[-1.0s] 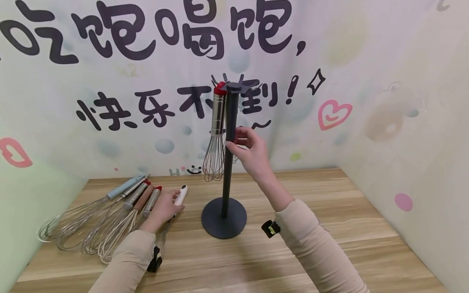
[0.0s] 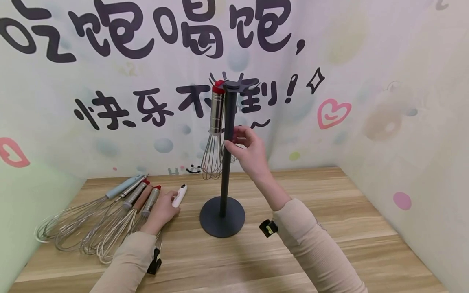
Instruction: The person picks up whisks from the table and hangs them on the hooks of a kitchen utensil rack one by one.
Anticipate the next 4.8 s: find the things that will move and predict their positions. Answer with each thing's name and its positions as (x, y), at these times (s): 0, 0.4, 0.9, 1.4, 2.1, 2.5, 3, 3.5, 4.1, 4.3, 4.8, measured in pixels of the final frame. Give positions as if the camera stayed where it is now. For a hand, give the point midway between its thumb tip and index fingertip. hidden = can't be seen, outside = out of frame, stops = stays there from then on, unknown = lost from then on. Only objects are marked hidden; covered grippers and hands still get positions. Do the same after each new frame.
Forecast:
white-handled whisk: (170, 216) (169, 215) (168, 213) (168, 209) (170, 199) (169, 189) (169, 179) (173, 171) (171, 159) (171, 157) (171, 148)
left hand: (176, 201) (175, 201) (174, 200) (174, 195) (174, 183) (173, 172) (174, 162) (175, 153) (173, 142) (174, 139) (173, 130)

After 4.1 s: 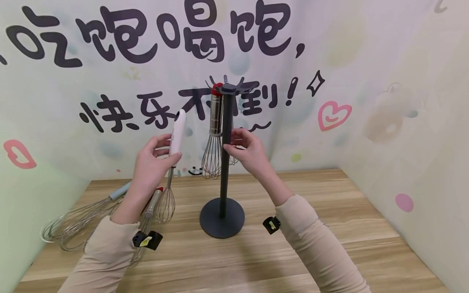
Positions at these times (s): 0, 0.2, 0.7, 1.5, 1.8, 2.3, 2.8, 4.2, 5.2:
white-handled whisk: (173, 160) (173, 158) (173, 149) (172, 138) (171, 136) (175, 132) (178, 131) (183, 133) (187, 132)
left hand: (175, 143) (176, 141) (175, 132) (174, 119) (173, 115) (177, 113) (182, 112) (190, 116) (190, 119)
right hand: (226, 140) (225, 140) (222, 141) (218, 141) stops

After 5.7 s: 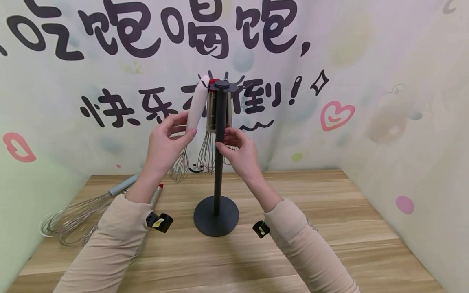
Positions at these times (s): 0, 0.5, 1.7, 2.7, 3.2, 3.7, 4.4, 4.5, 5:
left hand: (193, 122) (192, 127) (162, 141) (156, 165) (155, 174) (154, 184) (151, 194) stops

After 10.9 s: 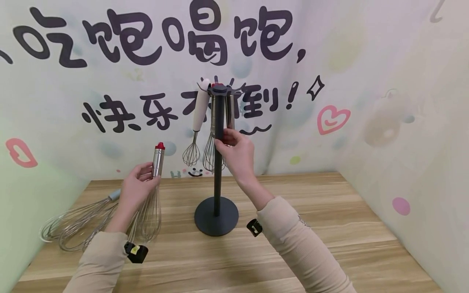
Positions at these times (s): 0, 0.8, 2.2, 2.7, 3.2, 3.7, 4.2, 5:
steel whisk with red cap: (155, 187) (162, 167) (169, 150) (175, 142) (177, 134) (175, 133) (170, 131) (161, 129)
left hand: (155, 168) (161, 150) (169, 133) (176, 126) (179, 118) (178, 116) (176, 115) (171, 112)
right hand: (217, 136) (216, 135) (235, 88) (233, 89) (231, 90) stops

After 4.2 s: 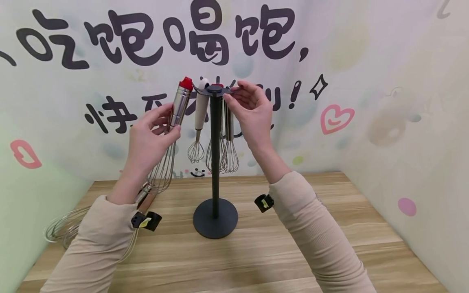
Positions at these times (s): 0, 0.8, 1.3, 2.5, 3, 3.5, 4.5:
steel whisk with red cap: (171, 132) (162, 130) (179, 136) (200, 135) stops
left hand: (177, 115) (172, 112) (184, 121) (200, 125) (187, 131) (171, 144) (154, 186)

